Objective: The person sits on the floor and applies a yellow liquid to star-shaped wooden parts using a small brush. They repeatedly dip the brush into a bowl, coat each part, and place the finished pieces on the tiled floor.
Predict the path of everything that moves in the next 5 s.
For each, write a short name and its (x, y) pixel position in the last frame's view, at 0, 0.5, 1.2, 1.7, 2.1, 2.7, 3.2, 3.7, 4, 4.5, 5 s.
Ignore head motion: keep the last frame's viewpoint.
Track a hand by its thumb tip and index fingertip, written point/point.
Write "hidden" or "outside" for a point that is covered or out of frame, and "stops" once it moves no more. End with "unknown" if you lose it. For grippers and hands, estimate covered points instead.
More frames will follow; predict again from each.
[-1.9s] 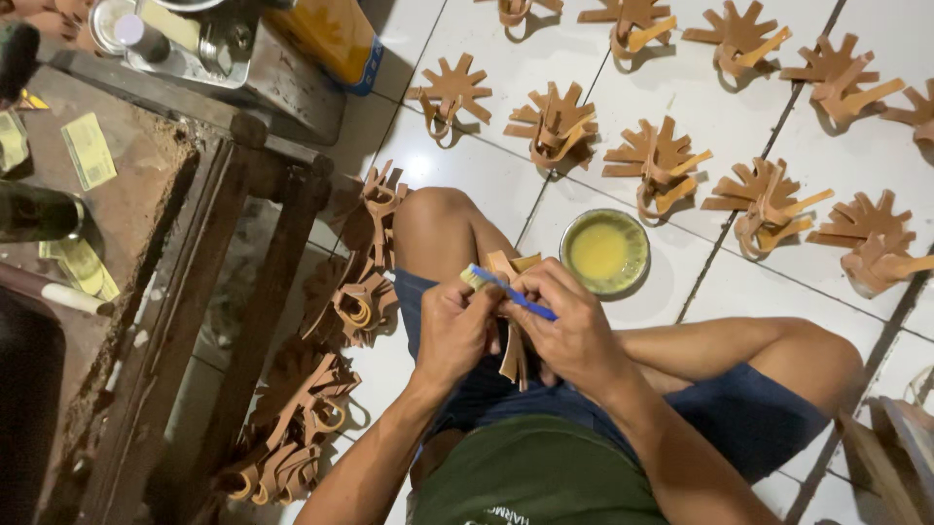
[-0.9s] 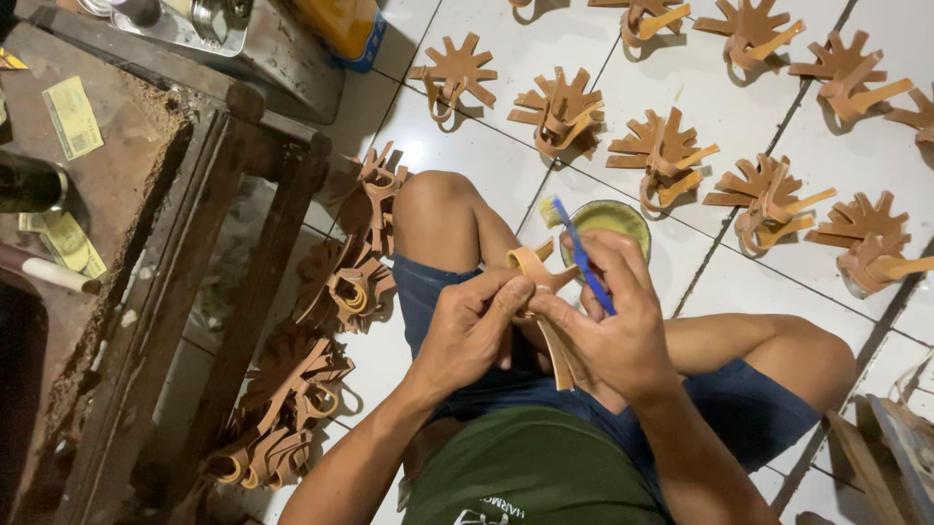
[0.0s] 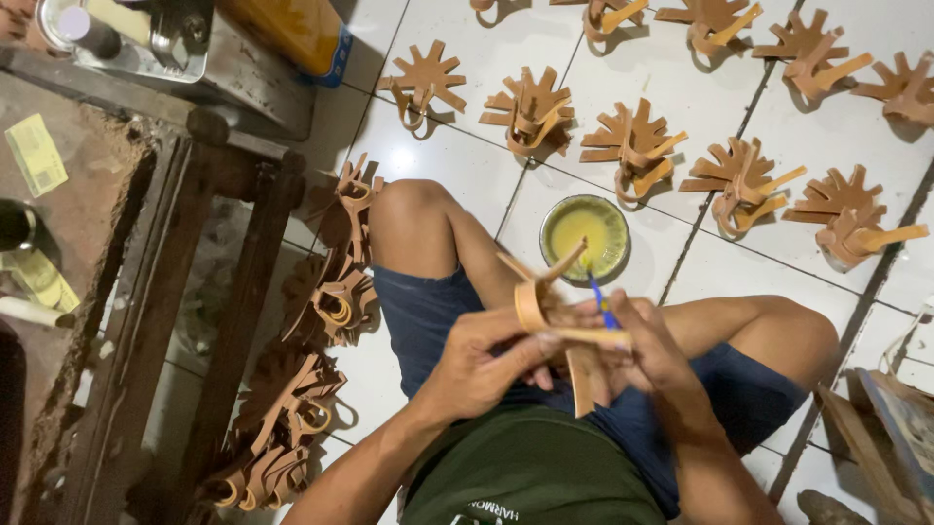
blue toothbrush: (600, 299) (657, 278) (600, 251) (821, 275) (686, 275) (681, 287) (664, 302) (638, 295) (649, 296) (614, 256) (628, 267)
tan star-shaped piece with looped strap: (563, 318) (577, 314) (462, 290) (545, 328) (522, 330) (540, 320) (535, 338) (541, 353) (539, 356) (504, 323) (486, 305)
left hand: (549, 345)/(566, 332) (549, 327)/(551, 284) (460, 300)/(458, 274) (546, 294)/(559, 273) (529, 290)/(544, 272) (536, 292)/(547, 279) (542, 301)/(555, 282) (551, 311)/(565, 289) (554, 313)/(570, 290) (509, 320)/(513, 296) (482, 317)/(480, 297)
right hand: (616, 293)/(581, 309) (614, 307)/(614, 285) (625, 276)/(624, 269) (825, 313)/(811, 292) (701, 308)/(697, 283) (695, 321)/(687, 296) (679, 340)/(682, 316) (660, 321)/(654, 295) (673, 327)/(668, 299) (624, 274)/(624, 258) (657, 289)/(655, 280)

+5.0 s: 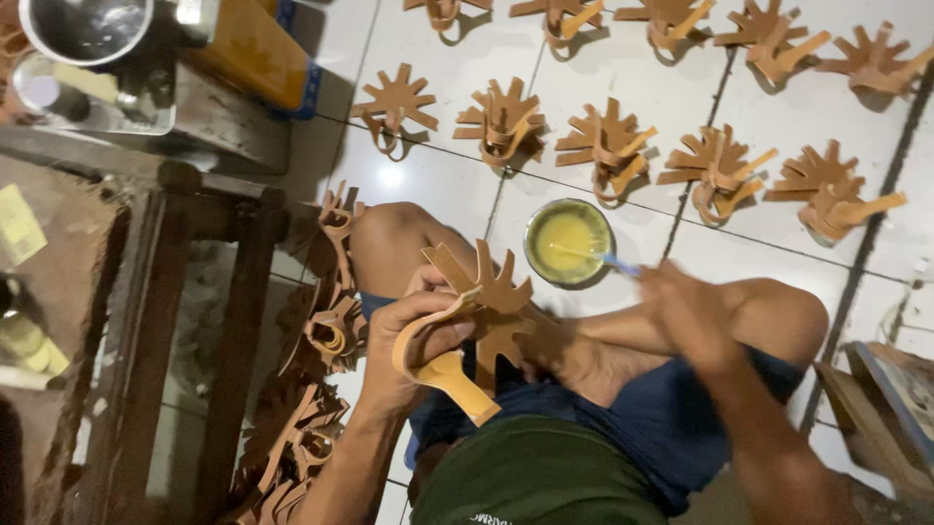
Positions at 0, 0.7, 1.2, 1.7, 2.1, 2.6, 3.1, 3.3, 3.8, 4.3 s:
blue toothbrush: (616, 264) (623, 312) (620, 317) (649, 265) (626, 315) (658, 276) (588, 257) (578, 249) (771, 275) (664, 303)
tan star-shaped piece with looped strap: (471, 321) (547, 379) (540, 373) (537, 365) (544, 365) (531, 362) (524, 337) (525, 346) (535, 342) (533, 359)
left hand: (469, 333)/(465, 314) (532, 369)/(559, 344) (526, 364)/(554, 342) (528, 386)/(548, 343) (538, 369)/(560, 342) (525, 360)/(542, 343) (526, 339)/(542, 330) (529, 364)/(544, 343) (529, 345)/(549, 324) (534, 371)/(553, 340)
right hand: (646, 284)/(644, 274) (658, 337)/(649, 314) (652, 334)/(637, 311) (673, 293)/(665, 271) (661, 326)/(640, 313) (683, 304)/(675, 282) (606, 268)/(602, 255) (594, 263)/(595, 264) (785, 313)/(780, 299) (678, 318)/(663, 297)

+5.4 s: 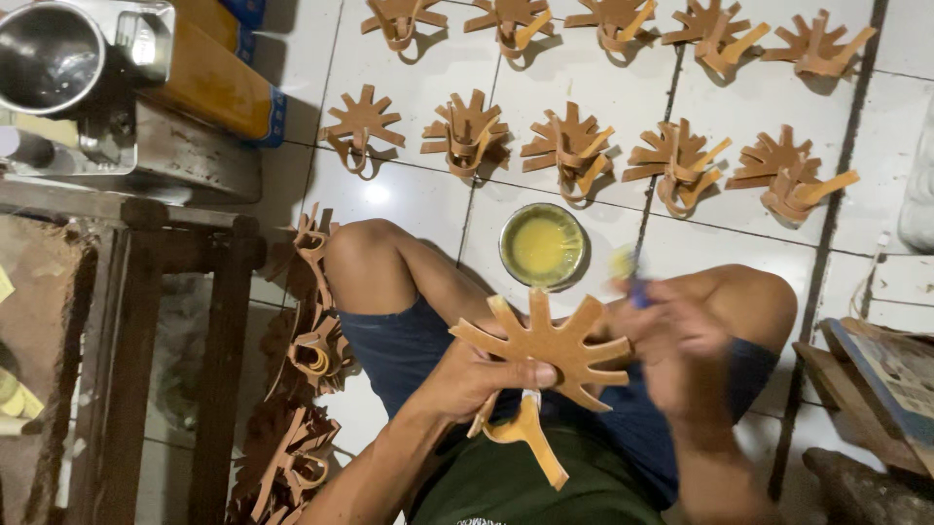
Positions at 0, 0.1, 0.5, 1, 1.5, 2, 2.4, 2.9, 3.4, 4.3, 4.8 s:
blue toothbrush: (635, 284) (715, 268) (643, 276) (609, 291) (603, 289) (612, 288) (552, 272) (543, 251) (745, 256) (612, 305) (624, 300)
tan star-shaped piece with looped strap: (537, 365) (519, 352) (498, 349) (497, 347) (508, 356) (461, 341) (403, 332) (382, 337) (451, 348) (490, 361) (482, 325)
left hand: (540, 375)/(552, 355) (524, 356)/(534, 340) (509, 348)/(521, 337) (509, 342)/(523, 336) (524, 356)/(528, 355) (476, 343)/(476, 345) (411, 325)/(412, 320) (386, 333)/(388, 328) (460, 341)/(469, 337) (506, 359)/(529, 319) (492, 316)/(508, 274)
right hand: (644, 310)/(624, 288) (732, 279)/(692, 258) (663, 310)/(646, 285) (633, 317)/(621, 292) (628, 319)/(616, 294) (638, 320)/(624, 296) (563, 282)/(557, 268) (557, 257)/(559, 261) (762, 292)/(758, 282) (637, 329)/(622, 310) (654, 324)/(641, 302)

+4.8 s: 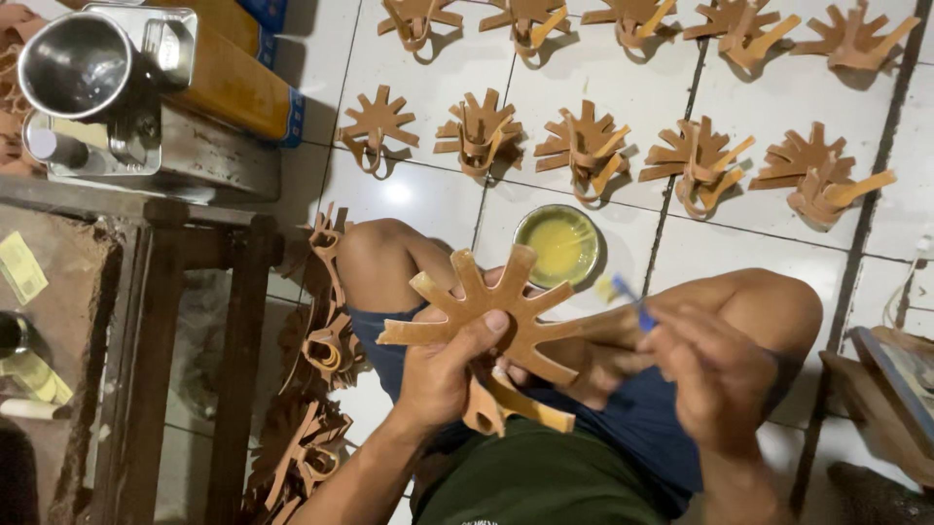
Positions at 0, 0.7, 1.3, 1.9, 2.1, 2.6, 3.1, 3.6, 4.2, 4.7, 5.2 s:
blue toothbrush: (633, 303) (607, 308) (569, 254) (608, 279) (625, 279) (652, 299) (610, 292) (698, 241) (600, 306) (606, 265) (658, 262)
tan star-shaped piece with looped strap: (486, 327) (504, 327) (457, 307) (490, 292) (483, 291) (483, 279) (482, 275) (479, 283) (448, 270) (449, 263) (353, 110)
left hand: (495, 318)/(514, 276) (503, 308)/(525, 267) (475, 315)/(494, 303) (510, 301)/(538, 274) (504, 298)/(522, 251) (481, 270)/(521, 279) (480, 266)/(532, 282) (487, 287)/(522, 288) (510, 283)/(508, 284) (495, 275)/(501, 273) (316, 100)/(337, 101)
right hand: (663, 330)/(651, 306) (640, 321)/(625, 297) (595, 278)/(594, 269) (641, 307)/(637, 280) (640, 296)/(634, 269) (678, 320)/(671, 301) (645, 321)/(637, 298) (708, 278)/(696, 256) (621, 323)/(618, 302) (630, 297)/(625, 276) (668, 273)/(661, 271)

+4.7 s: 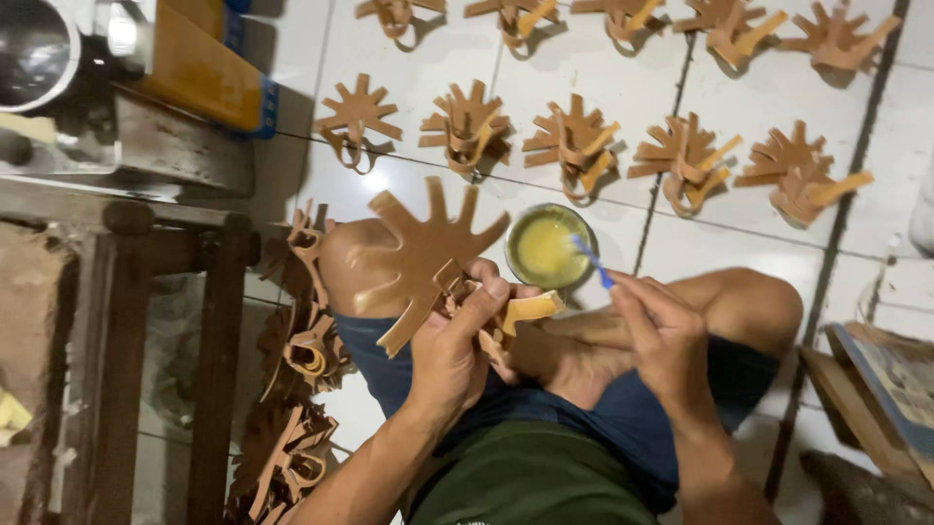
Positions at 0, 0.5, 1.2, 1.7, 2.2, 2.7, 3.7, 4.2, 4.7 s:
blue toothbrush: (597, 265) (644, 259) (580, 288) (652, 292) (767, 261) (879, 210) (847, 166) (642, 245) (628, 252)
tan star-shaped piece with looped strap: (441, 270) (334, 102) (489, 144) (593, 221) (735, 165) (831, 165) (818, 155) (810, 159) (810, 159)
left hand: (489, 282)/(494, 280) (292, 91)/(315, 92) (465, 167)/(487, 149) (568, 248)/(557, 203) (550, 364)/(561, 343) (503, 341)/(523, 300) (515, 334)/(536, 308) (501, 328)/(513, 303) (518, 316)/(530, 302)
right hand: (621, 298)/(616, 277) (654, 270)/(647, 268) (567, 273)/(572, 243) (615, 282)/(607, 281) (769, 247)/(749, 256) (847, 206)/(852, 214) (831, 152)/(836, 151) (626, 246)/(626, 236) (609, 248)/(615, 233)

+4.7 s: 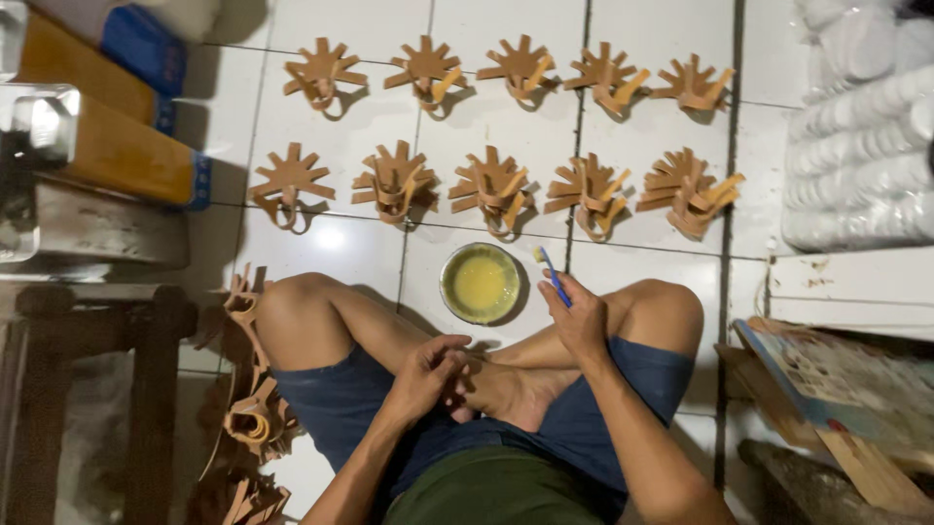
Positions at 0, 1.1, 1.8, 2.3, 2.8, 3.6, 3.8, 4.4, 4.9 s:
blue toothbrush: (555, 279) (705, 200) (730, 186) (806, 189) (629, 257) (496, 338) (477, 353) (527, 334) (470, 377)
tan star-shaped piece with looped strap: (687, 184) (695, 179) (701, 179) (760, 132) (551, 210) (407, 309) (386, 321) (294, 348) (424, 291)
left hand: (462, 351)/(474, 336) (473, 383)/(475, 400) (478, 377)/(483, 385) (479, 378)/(486, 388) (499, 336)/(501, 326) (425, 356)/(406, 310) (417, 365)/(395, 322) (290, 403)/(313, 364) (432, 343)/(435, 304)
right hand: (537, 277)/(542, 263) (693, 196)/(701, 178) (714, 182)/(717, 190) (791, 185)/(775, 190) (588, 263)/(587, 268) (460, 346)/(456, 339) (446, 357)/(440, 348) (497, 347)/(488, 336) (461, 375)/(460, 343)

